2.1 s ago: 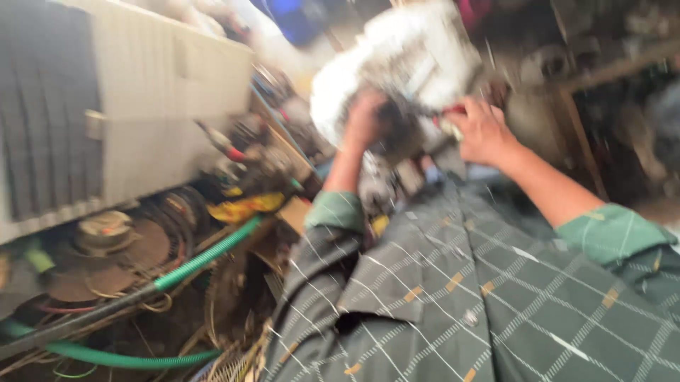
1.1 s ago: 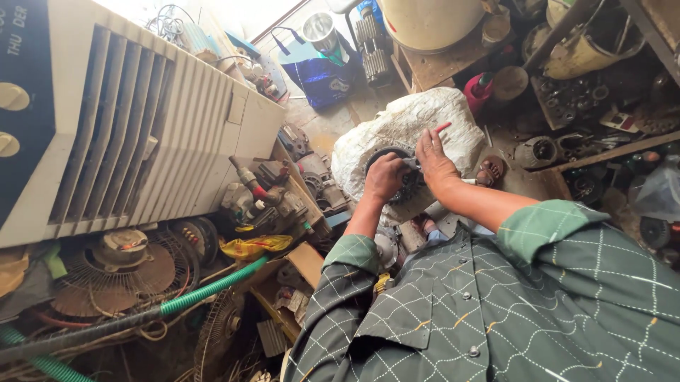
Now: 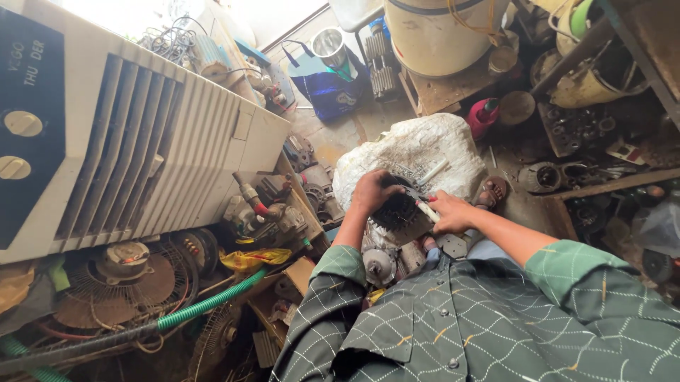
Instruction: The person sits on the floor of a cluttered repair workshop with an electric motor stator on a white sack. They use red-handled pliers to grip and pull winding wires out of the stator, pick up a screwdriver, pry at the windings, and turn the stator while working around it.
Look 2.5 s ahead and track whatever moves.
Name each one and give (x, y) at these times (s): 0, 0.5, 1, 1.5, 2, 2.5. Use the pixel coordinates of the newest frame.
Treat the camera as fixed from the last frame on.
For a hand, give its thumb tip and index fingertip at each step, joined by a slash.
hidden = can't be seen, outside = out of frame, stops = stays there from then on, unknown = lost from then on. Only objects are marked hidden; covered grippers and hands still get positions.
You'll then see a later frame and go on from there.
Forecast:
finned motor stator: (399, 209) (399, 204) (393, 202) (393, 194) stops
pliers with red and cream handles: (424, 205) (431, 205) (569, 256) outside outside hidden
left hand: (402, 191)/(391, 181) (397, 174)/(392, 170) (400, 174)/(393, 172) (403, 168)/(391, 162) (391, 177)/(373, 176) (400, 202)/(390, 188)
right hand: (436, 231)/(428, 214) (432, 223)/(422, 201) (545, 263)/(553, 249) outside outside (675, 209)/outside

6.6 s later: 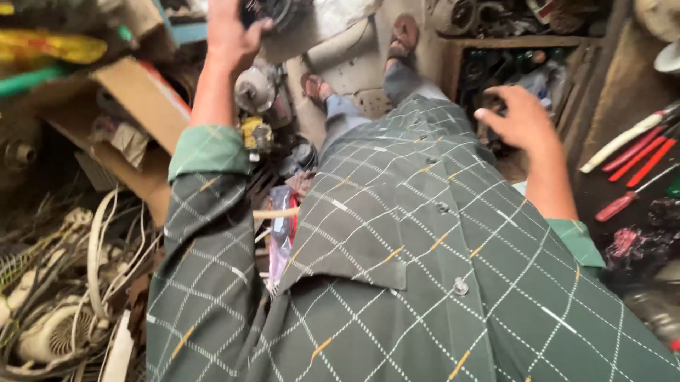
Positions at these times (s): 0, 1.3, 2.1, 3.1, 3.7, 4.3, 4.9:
finned motor stator: hidden outside outside (247, 19) (240, 82) outside (261, 6)
right hand: (479, 112)/(490, 90) outside outside (290, 10)/(289, 35) (284, 52)/(259, 60) outside (284, 51)/outside

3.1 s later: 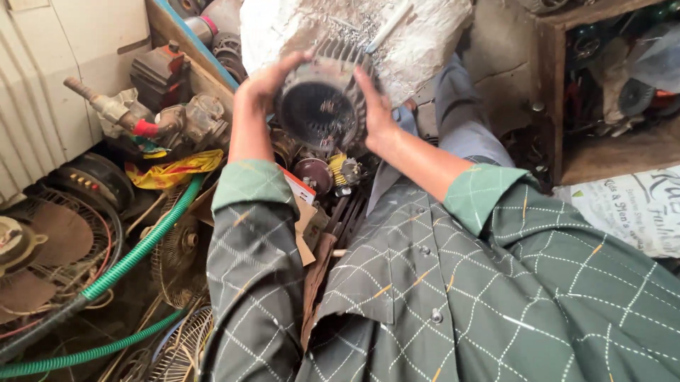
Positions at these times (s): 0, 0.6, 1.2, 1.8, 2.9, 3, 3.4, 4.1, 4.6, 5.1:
finned motor stator: (324, 101) (329, 154) (327, 72) (338, 97) (329, 60) (331, 63) (346, 87) (345, 74) (356, 59) (368, 54)
red-handled screwdriver: outside outside outside outside outside outside outside (633, 145) (432, 109) (401, 84)
left hand: (304, 60)/(300, 71) (293, 141)/(309, 142) (265, 77)/(284, 60) (295, 99)/(299, 79) (352, 69)/(331, 50) (351, 70)/(330, 52) (368, 93)/(350, 80) (362, 66)/(332, 48) (315, 21)/(299, 15) (321, 27)/(320, 23)
right hand: (361, 79)/(362, 89) (362, 117)/(340, 126) (374, 94)/(368, 37) (366, 132)/(367, 54) outside outside outside outside (441, 115)/(441, 80) (412, 87)/(411, 73)

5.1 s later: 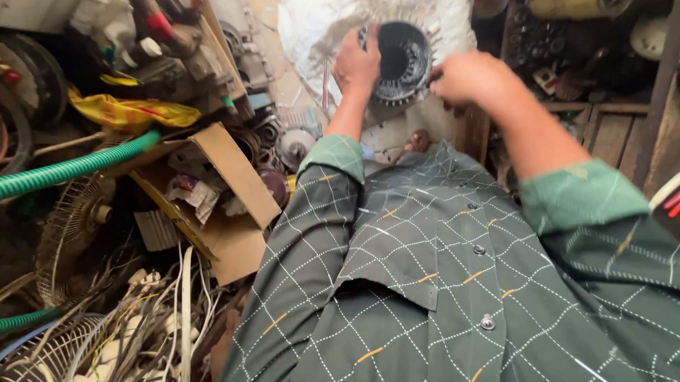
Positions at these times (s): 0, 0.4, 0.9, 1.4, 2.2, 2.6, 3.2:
red-handled screwdriver: (431, 80) (429, 88) (416, 94) (432, 108) (427, 103) (434, 92) (501, 138)
left hand: (376, 20)/(363, 26) (379, 27)/(363, 31) (375, 32)/(361, 37) (377, 38)/(359, 37) (374, 35)/(351, 49) (377, 42)/(358, 55) (402, 79)/(344, 45)
right hand: (433, 89)/(429, 83) (435, 93)/(431, 87) (430, 111)/(427, 103) (431, 108)/(435, 96) (426, 96)/(438, 101) (429, 88)/(441, 85) (499, 131)/(502, 130)

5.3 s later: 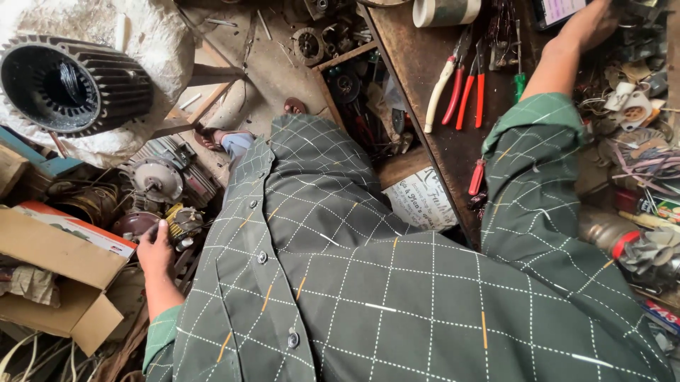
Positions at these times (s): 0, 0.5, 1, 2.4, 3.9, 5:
finned motor stator: (74, 85) (74, 85) (74, 85) (77, 75) (115, 75) (111, 72)
pliers with red and cream handles: (446, 83) (446, 83) (446, 83) (259, 88) (150, 55) (158, 52)
left hand: (165, 213)/(160, 218) (166, 192)/(158, 197) (188, 214)/(194, 230) (73, 51)/outside (49, 24)/(43, 38) (40, 21)/(48, 39)

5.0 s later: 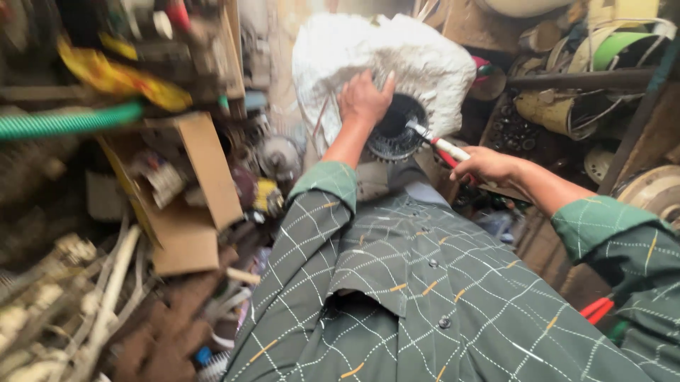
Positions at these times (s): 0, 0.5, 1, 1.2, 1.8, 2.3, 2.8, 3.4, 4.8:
finned motor stator: (395, 127) (385, 126) (378, 134) (373, 133) (395, 121) (390, 121) (387, 129) (391, 151) (397, 117)
pliers with red and cream handles: (440, 145) (424, 147) (417, 156) (414, 155) (429, 161) (429, 150) (425, 157) (431, 180) (428, 150)
left hand: (394, 75)/(369, 73) (390, 79)/(370, 84) (380, 84)/(365, 88) (380, 80)/(363, 86) (394, 71)/(374, 79) (401, 67)/(377, 60) (395, 80)/(375, 88) (391, 98)/(373, 103) (403, 69)/(378, 64)
right hand: (452, 175)/(447, 164) (446, 173)/(443, 154) (431, 171)/(431, 143) (431, 170)/(434, 139) (436, 194)/(430, 163) (450, 176)/(456, 149) (459, 171)/(438, 159) (463, 186)/(438, 173) (443, 180)/(450, 149)

